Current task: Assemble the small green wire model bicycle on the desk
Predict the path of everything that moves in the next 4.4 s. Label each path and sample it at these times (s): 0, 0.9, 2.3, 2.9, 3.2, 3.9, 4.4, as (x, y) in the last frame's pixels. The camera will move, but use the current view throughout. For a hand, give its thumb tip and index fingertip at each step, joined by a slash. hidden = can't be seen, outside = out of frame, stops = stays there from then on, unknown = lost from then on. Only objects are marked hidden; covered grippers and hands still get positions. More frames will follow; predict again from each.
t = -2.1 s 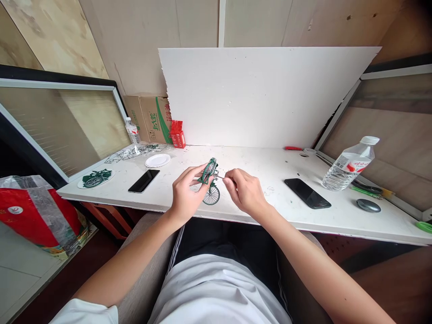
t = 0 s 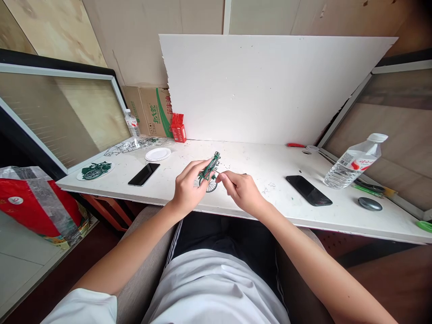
green wire model bicycle: (210, 171) (211, 171) (217, 179) (218, 181) (220, 183) (225, 184) (224, 186)
small dark screwdriver: (221, 174) hidden (237, 170) (238, 171) (237, 172) (238, 173) (240, 170)
left hand: (211, 173)/(212, 160) (214, 176)/(202, 152) (221, 183)/(216, 168) (222, 183)/(216, 168) (223, 183)/(216, 167) (224, 184)/(221, 165) (224, 184)/(218, 157)
right hand: (221, 175)/(220, 186) (221, 176)/(220, 188) (226, 169)/(227, 175) (226, 169)/(227, 176) (225, 169)/(229, 177) (224, 174)/(227, 177) (225, 174)/(221, 167)

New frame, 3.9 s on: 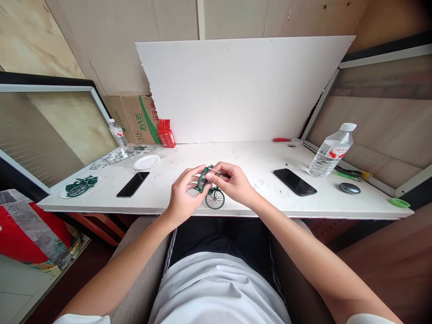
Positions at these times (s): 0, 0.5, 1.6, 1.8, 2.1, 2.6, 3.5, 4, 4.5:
green wire model bicycle: (211, 185) (211, 188) (200, 171) (196, 169) (195, 167) (203, 170) (204, 171) (154, 153) hidden
small dark screwdriver: (222, 174) (225, 171) (231, 160) (228, 163) (223, 170) (229, 166) (226, 173) (225, 176) (222, 179)
left hand: (210, 186)/(206, 167) (211, 186)/(202, 160) (193, 166)/(193, 162) (185, 162)/(187, 162) (183, 162)/(183, 162) (192, 173)/(194, 173) (194, 177)/(195, 175) (152, 161)/(146, 160) unknown
right hand: (208, 176)/(212, 179) (209, 176)/(207, 169) (214, 166)/(219, 155) (213, 167)/(221, 155) (210, 171)/(217, 176) (220, 165)/(229, 172) (223, 162)/(228, 169) (219, 169)/(222, 174) (213, 178)/(215, 183)

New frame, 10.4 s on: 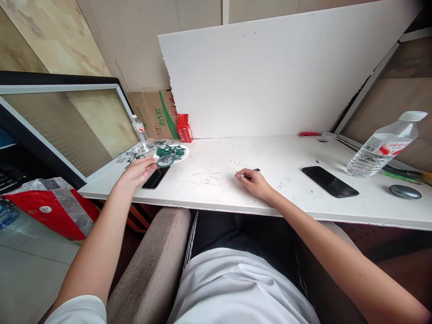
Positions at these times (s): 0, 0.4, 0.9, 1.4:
small white parts plate: (171, 156) (210, 167) (205, 168) (213, 172)
pile of green bicycle parts: (169, 155) (210, 166) (205, 167) (219, 172)
left hand: (157, 161)/(155, 157) (197, 169)/(197, 166) (194, 172)/(193, 168) (205, 169)/(205, 169)

